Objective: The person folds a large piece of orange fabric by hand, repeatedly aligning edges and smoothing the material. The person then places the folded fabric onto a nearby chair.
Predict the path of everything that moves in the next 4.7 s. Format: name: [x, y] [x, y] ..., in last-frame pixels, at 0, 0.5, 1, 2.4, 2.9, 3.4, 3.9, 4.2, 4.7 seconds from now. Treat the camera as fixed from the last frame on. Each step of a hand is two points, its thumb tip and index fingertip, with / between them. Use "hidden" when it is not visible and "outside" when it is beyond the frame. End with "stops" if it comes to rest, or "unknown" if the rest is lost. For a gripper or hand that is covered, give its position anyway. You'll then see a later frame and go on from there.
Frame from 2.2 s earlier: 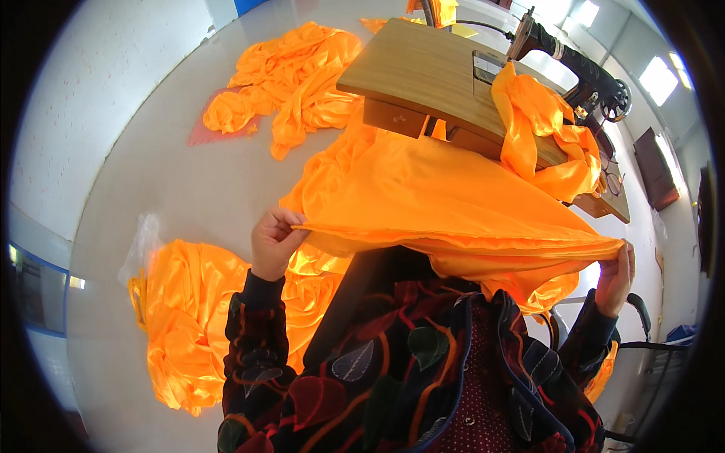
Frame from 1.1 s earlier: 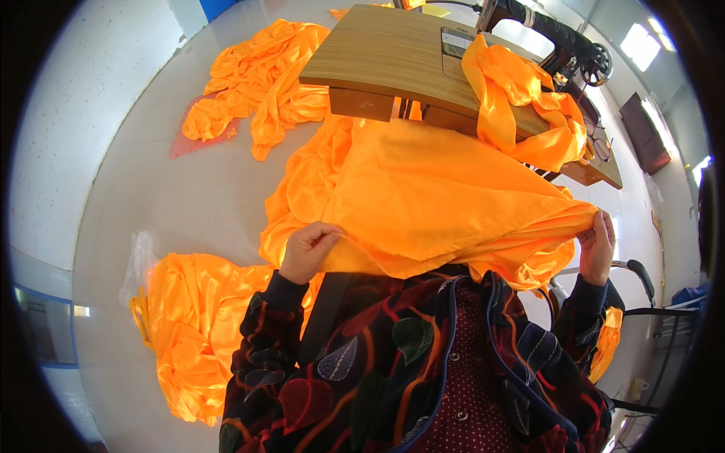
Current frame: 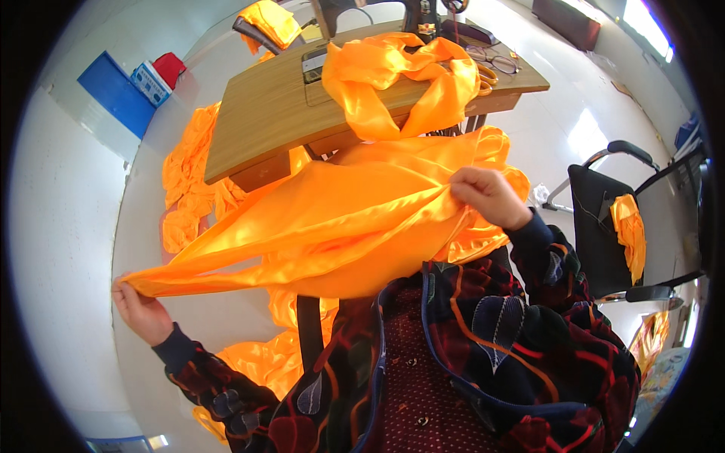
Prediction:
large orange satin fabric: [351, 226] [349, 235] [348, 236] [304, 257] [296, 262] [357, 220] [395, 203] [370, 221] [368, 223]
left hand: [123, 284]/[126, 274] [110, 274]/[116, 269] [112, 283]/[118, 278] [139, 329]/[141, 322] [152, 316]/[150, 315] [285, 272]/[288, 252] [268, 265]/[274, 257] [199, 281]/[204, 273] [184, 287]/[185, 277]
right hand: [454, 188]/[451, 190] [427, 230]/[423, 220] [426, 225]/[429, 218] [451, 226]/[447, 224] [457, 213]/[454, 213] [392, 241]/[395, 232] [394, 263]/[375, 245] [445, 222]/[436, 206] [455, 215]/[451, 205]

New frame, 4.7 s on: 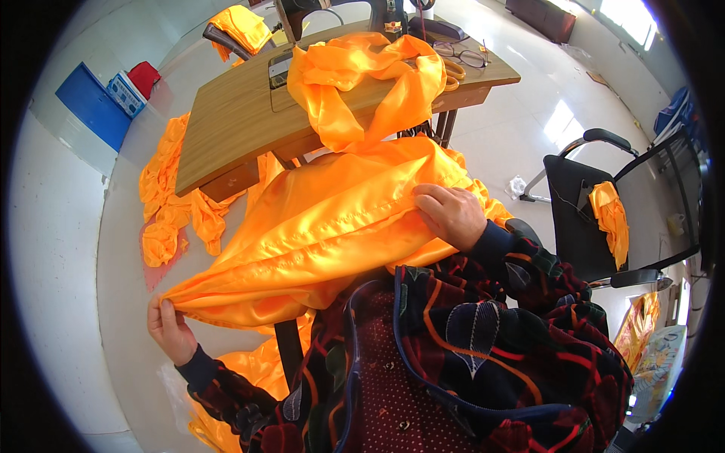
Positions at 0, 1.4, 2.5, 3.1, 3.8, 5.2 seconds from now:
large orange satin fabric: [336, 226] [332, 227] [305, 239] [304, 245] [307, 244] [327, 222]
left hand: [163, 302]/[163, 291] [154, 303]/[156, 297] [145, 268]/[148, 265] [162, 260]/[167, 262] [170, 258]/[169, 253] [133, 269]/[140, 263]
right hand: [426, 212]/[422, 203] [435, 197]/[437, 192] [406, 215]/[418, 210] [416, 207]/[421, 206] [407, 216]/[414, 216] [411, 252]/[401, 244]

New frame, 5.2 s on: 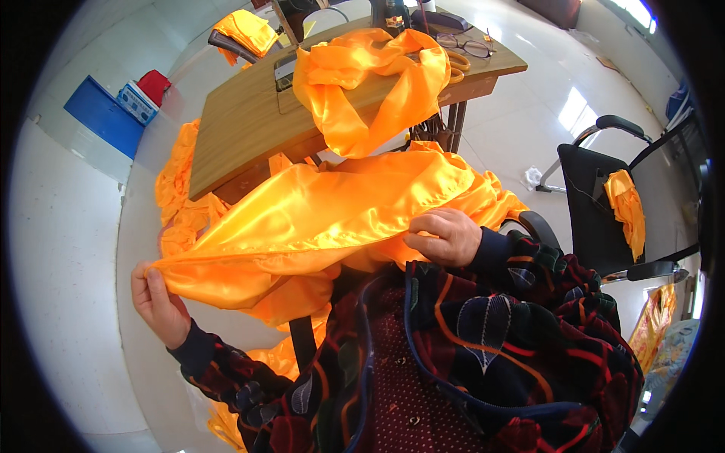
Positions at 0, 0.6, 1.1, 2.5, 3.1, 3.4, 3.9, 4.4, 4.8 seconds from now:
large orange satin fabric: [334, 221] [324, 222] [330, 221] [333, 225] [344, 206] [369, 206] [345, 226] stops
right hand: [421, 248]/[410, 240] [398, 220]/[394, 213] [424, 206]/[415, 178] [441, 224]/[439, 216] [380, 243]/[388, 243] [392, 252]/[392, 246] [432, 212]/[431, 205] [437, 215]/[436, 208] [439, 218]/[434, 210]

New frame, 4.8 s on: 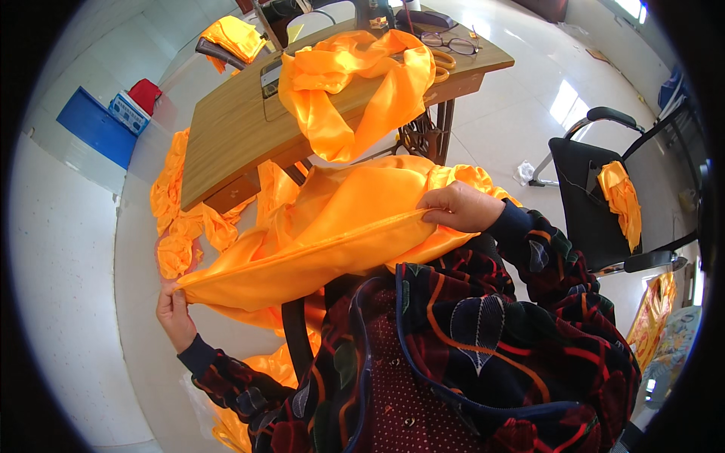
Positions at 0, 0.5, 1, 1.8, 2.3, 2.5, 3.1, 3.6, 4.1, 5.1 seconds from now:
large orange satin fabric: [334, 232] [329, 232] [333, 211] [355, 225] [344, 231] [337, 233] [344, 229] [344, 229] [317, 219] [349, 230]
left hand: [177, 290]/[182, 288] [181, 283]/[186, 282] [379, 232]/[388, 212] [229, 264]/[227, 258] [234, 296]/[232, 292] [242, 305]/[239, 301] [223, 299]/[222, 297] [214, 293]/[213, 293] [361, 252]/[361, 224] [282, 301]/[269, 297]
right hand: [428, 219]/[423, 211] [429, 213]/[430, 208] [394, 230]/[400, 222] [425, 250]/[420, 241] [396, 192]/[386, 186] [380, 211]/[368, 205] [410, 209]/[410, 199] [405, 207]/[411, 199] [385, 231]/[392, 223] [414, 224]/[411, 219]

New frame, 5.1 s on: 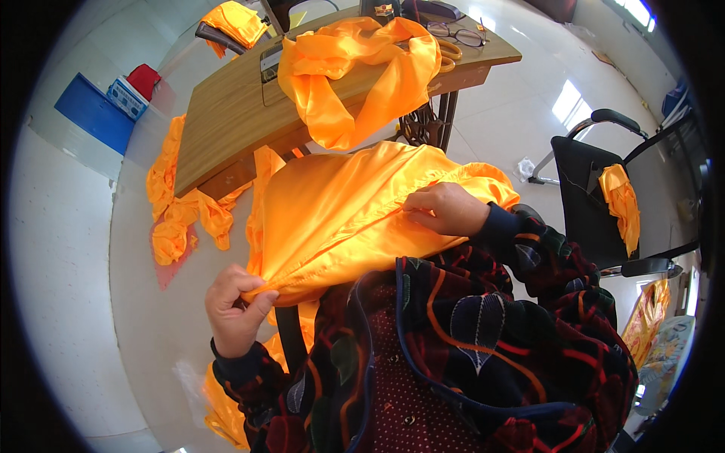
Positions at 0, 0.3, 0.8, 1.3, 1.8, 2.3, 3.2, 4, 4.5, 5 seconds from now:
large orange satin fabric: [346, 221] [345, 220] [339, 216] [347, 218] [344, 217] [346, 217] [342, 211] [321, 207] [355, 213] [356, 210]
left hand: [275, 293]/[262, 288] [271, 292]/[258, 286] [274, 295]/[260, 289] [260, 290]/[249, 285] [253, 285]/[242, 282] [247, 279]/[238, 277] [245, 208]/[240, 193] [399, 224]/[393, 217] [247, 246]/[238, 244] [227, 244]/[224, 244]
right hand: [413, 217]/[410, 211] [406, 216]/[396, 193] [372, 226]/[372, 206] [422, 176]/[418, 172] [413, 216]/[403, 207] [428, 203]/[429, 196] [416, 193]/[424, 188] [425, 216]/[421, 208] [434, 207]/[432, 202] [435, 204]/[434, 196]

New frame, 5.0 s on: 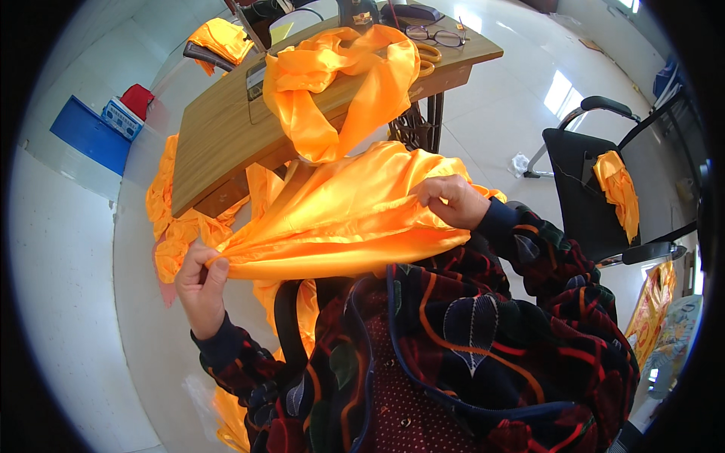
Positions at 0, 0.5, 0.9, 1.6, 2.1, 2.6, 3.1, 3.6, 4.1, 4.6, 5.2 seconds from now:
large orange satin fabric: [343, 221] [343, 219] [346, 217] [345, 213] [341, 202] [345, 218] [345, 224] [343, 223] [343, 222] [337, 219] [331, 213]
left hand: [223, 261]/[220, 261] [219, 254]/[217, 255] [218, 253]/[218, 257] [219, 218]/[214, 208] [399, 218]/[402, 203] [278, 274]/[272, 270] [251, 287]/[246, 287] [251, 286]/[245, 286] [242, 282]/[237, 281] [235, 246]/[234, 243] [402, 226]/[399, 211]
right hand: [423, 208]/[421, 201] [427, 214]/[426, 204] [430, 204]/[438, 197] [423, 205]/[427, 197] [416, 218]/[413, 211] [423, 225]/[420, 220] [440, 226]/[439, 221] [428, 220]/[422, 216] [427, 211]/[428, 207] [417, 209]/[418, 203] [407, 221]/[406, 215]

